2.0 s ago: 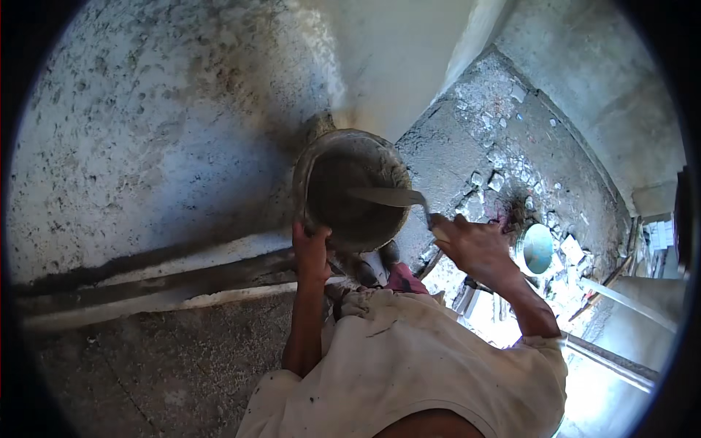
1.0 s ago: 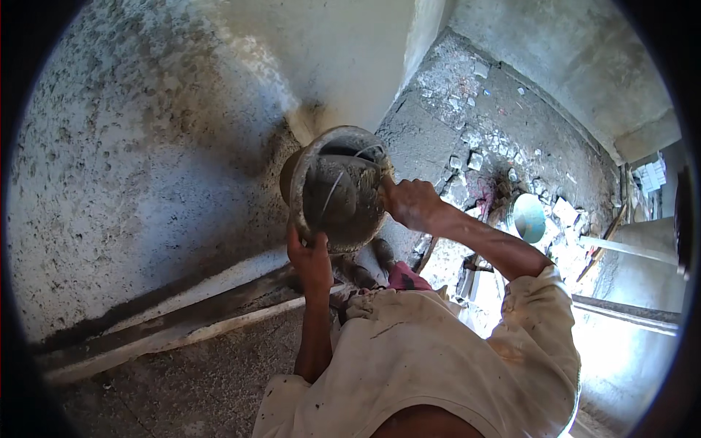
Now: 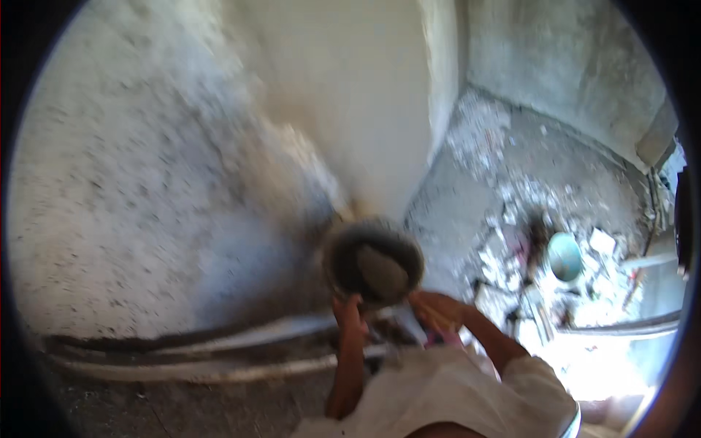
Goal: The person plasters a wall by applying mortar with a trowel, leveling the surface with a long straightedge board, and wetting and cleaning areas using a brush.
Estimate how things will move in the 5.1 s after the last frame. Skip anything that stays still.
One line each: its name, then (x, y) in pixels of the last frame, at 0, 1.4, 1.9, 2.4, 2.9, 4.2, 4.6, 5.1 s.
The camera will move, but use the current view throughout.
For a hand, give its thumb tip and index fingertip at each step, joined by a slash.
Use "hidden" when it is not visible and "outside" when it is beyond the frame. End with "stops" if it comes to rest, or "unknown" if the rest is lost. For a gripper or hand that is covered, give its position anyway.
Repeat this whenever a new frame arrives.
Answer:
dark mortar bucket with wire handle: (372, 264) (361, 318) (361, 312) (344, 309) (354, 305) (374, 265) (358, 271) (344, 296)
steel trowel with wooden handle: (390, 280) (146, 265) (205, 18) hidden outside (376, 289) (511, 105) outside
left hand: (357, 297)/(341, 286) (353, 335)/(338, 327) (353, 342)/(338, 334) (349, 336)/(333, 328) (348, 334)/(330, 325) (355, 299)/(343, 289) (343, 302)/(339, 296) (342, 323)/(334, 315)
right hand: (416, 295)/(408, 306) (223, 336)/(205, 297) (212, 30)/(186, 50) unknown

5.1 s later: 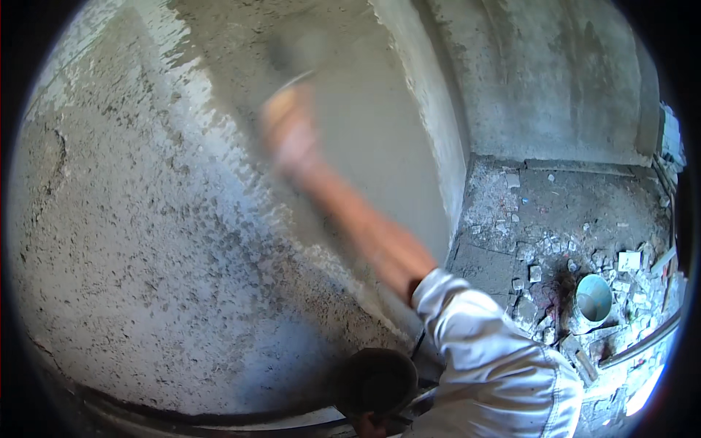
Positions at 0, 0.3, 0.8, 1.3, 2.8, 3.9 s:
dark mortar bucket with wire handle: (377, 384) (380, 370) (396, 380) (400, 361) (398, 344) (429, 374)
steel trowel with wooden handle: (291, 79) (211, 424) (411, 379) (421, 375) (260, 371) (582, 339)
left hand: (376, 409)/(368, 402) (379, 421)/(367, 413) (384, 412)/(362, 401) (390, 395)/(374, 381) (408, 391)/(401, 387) (434, 403)/(429, 399)
right hand: (258, 119)/(274, 111) outside/(269, 429) (423, 393)/(423, 382) (432, 385)/(430, 386) (326, 373)/(300, 362) (573, 360)/(577, 357)

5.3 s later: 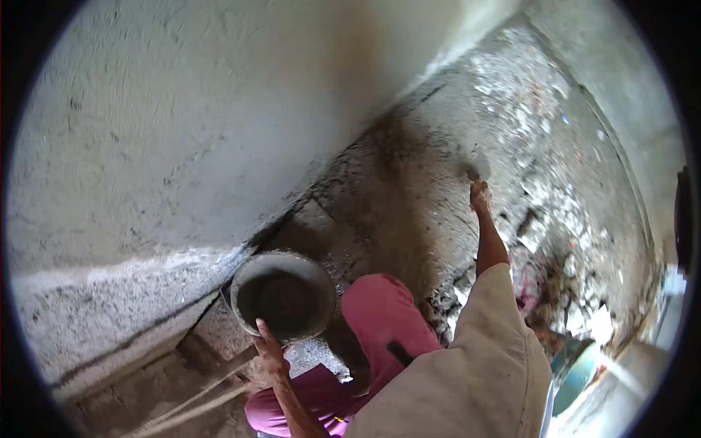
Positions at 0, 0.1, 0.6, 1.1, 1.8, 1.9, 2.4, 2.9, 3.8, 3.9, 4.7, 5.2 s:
dark mortar bucket with wire handle: (283, 297) (288, 289) (268, 299) (274, 291) (275, 285) (275, 289) (274, 285) (276, 285) (274, 290) (276, 289) (277, 291) (264, 298)
steel trowel with wooden handle: (475, 171) (475, 154) (374, 179) (356, 255) (302, 279) (361, 210) (359, 209) (326, 221) (355, 195) (370, 188) (339, 215) (346, 300)
left hand: (259, 322)/(256, 317) (262, 312)/(253, 306) (244, 317)/(236, 310) (248, 309)/(242, 308) (249, 298)/(244, 298) (250, 301)/(242, 298) (247, 304)/(243, 302) (253, 299)/(244, 298) (251, 308)/(243, 303) (253, 307)/(246, 303) (259, 308)/(247, 302) (238, 317)/(242, 313)
right hand: (471, 181)/(474, 176) (469, 171)/(471, 163) (389, 218)/(386, 202) (362, 275)/(371, 263) (350, 287)/(337, 269) (392, 253)/(394, 235) (370, 225)/(377, 217) (359, 252)/(360, 230) (378, 215)/(381, 204) (398, 216)/(403, 213) (353, 246)/(351, 227) (401, 297)/(396, 279)

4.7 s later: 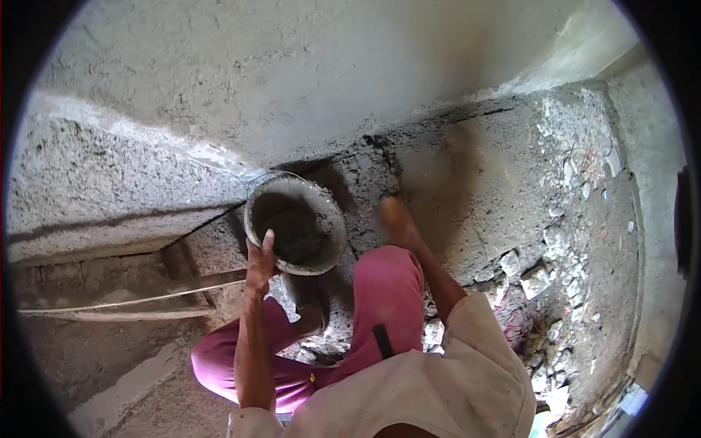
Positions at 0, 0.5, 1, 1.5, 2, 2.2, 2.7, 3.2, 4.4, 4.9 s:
dark mortar bucket with wire handle: (295, 224) (279, 226) (281, 230) stops
steel trowel with wooden handle: (381, 183) (352, 265) (413, 185) (352, 182) (366, 182) (387, 195) (397, 243) (391, 245) (412, 215) (393, 229)
left hand: (270, 232)/(260, 224) (246, 233)/(250, 232) (247, 237)/(249, 236) (244, 234)/(254, 241) (252, 230)/(261, 228) (250, 229)/(248, 231) (251, 234)/(251, 231) (255, 227)/(256, 221) (258, 236)/(256, 232) (257, 233)/(256, 229)
right hand: (382, 216)/(388, 199) (404, 284)/(406, 266) (419, 220)/(417, 210) (385, 207)/(382, 201) (380, 209)/(382, 206) (412, 213)/(407, 213) (428, 262)/(432, 249) (425, 254)/(429, 243) (432, 234)/(432, 225) (414, 230)/(415, 230)

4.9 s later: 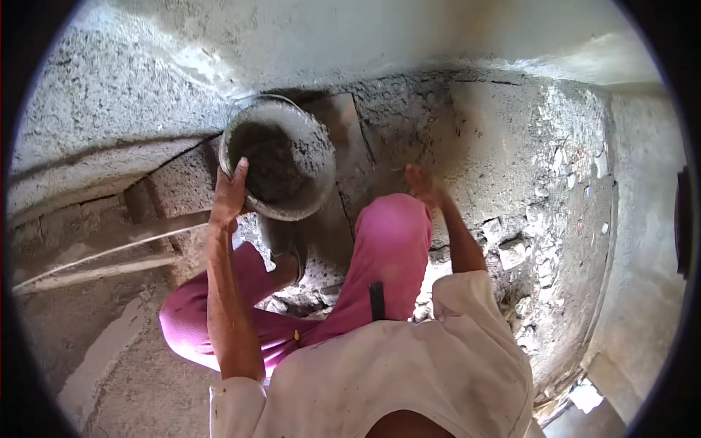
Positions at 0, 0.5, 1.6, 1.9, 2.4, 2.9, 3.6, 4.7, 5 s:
dark mortar bucket with wire handle: (277, 159) (282, 158) (287, 155) (280, 157) (296, 154) (285, 158) stops
steel trowel with wooden handle: (388, 177) (393, 115) (419, 138) (463, 211) (396, 118) (320, 146) (413, 121) (380, 130) (375, 124)
left hand: (245, 162)/(242, 158) (250, 163)/(244, 157) (255, 148)/(247, 138) (247, 158)/(241, 153) (263, 156)/(254, 145) (257, 151)/(247, 147) (245, 162)/(237, 154) (251, 159)/(243, 153) (252, 157)/(240, 156)
right hand: (410, 183)/(410, 183) (408, 141)/(408, 148) (437, 151)/(442, 149) (450, 233)/(457, 235) (397, 126)/(385, 125) (360, 181)/(362, 167) (419, 151)/(427, 141) (363, 148)/(367, 148) (374, 158)/(380, 153)

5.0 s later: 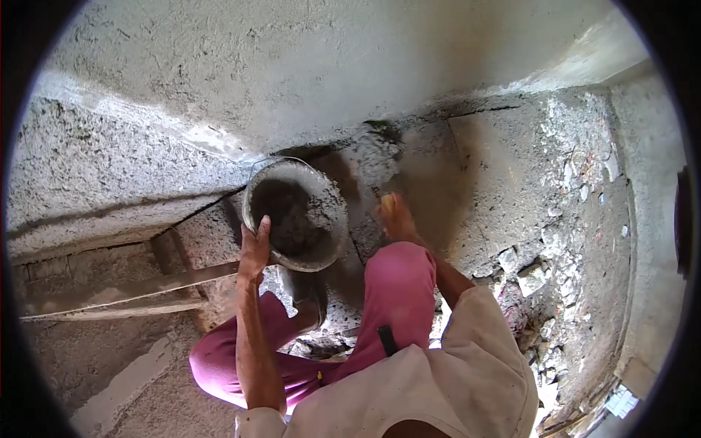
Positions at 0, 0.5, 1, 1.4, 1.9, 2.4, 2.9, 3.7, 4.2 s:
dark mortar bucket with wire handle: (295, 216) (294, 217) (292, 219) (293, 217) (299, 214) (299, 216) (297, 219) (286, 250) (474, 242)
steel trowel with wooden handle: (378, 173) (428, 203) (389, 166) (398, 175) (405, 161) (387, 162) (334, 192) (329, 265) (329, 265)
left hand: (266, 218)/(255, 215) (263, 220)/(256, 216) (264, 221)/(257, 218) (265, 220)/(259, 215) (268, 215)/(258, 212) (271, 220)/(257, 217) (266, 219)/(257, 216) (259, 237)/(263, 230) (470, 208)/(468, 202)
right hand: (380, 207)/(387, 200) (427, 231)/(434, 223) (396, 193)/(396, 188) (409, 225)/(413, 214) (401, 190)/(406, 178) (394, 193)/(396, 181) (382, 217)/(371, 197) (357, 229)/(334, 213) (546, 380)/(562, 384)

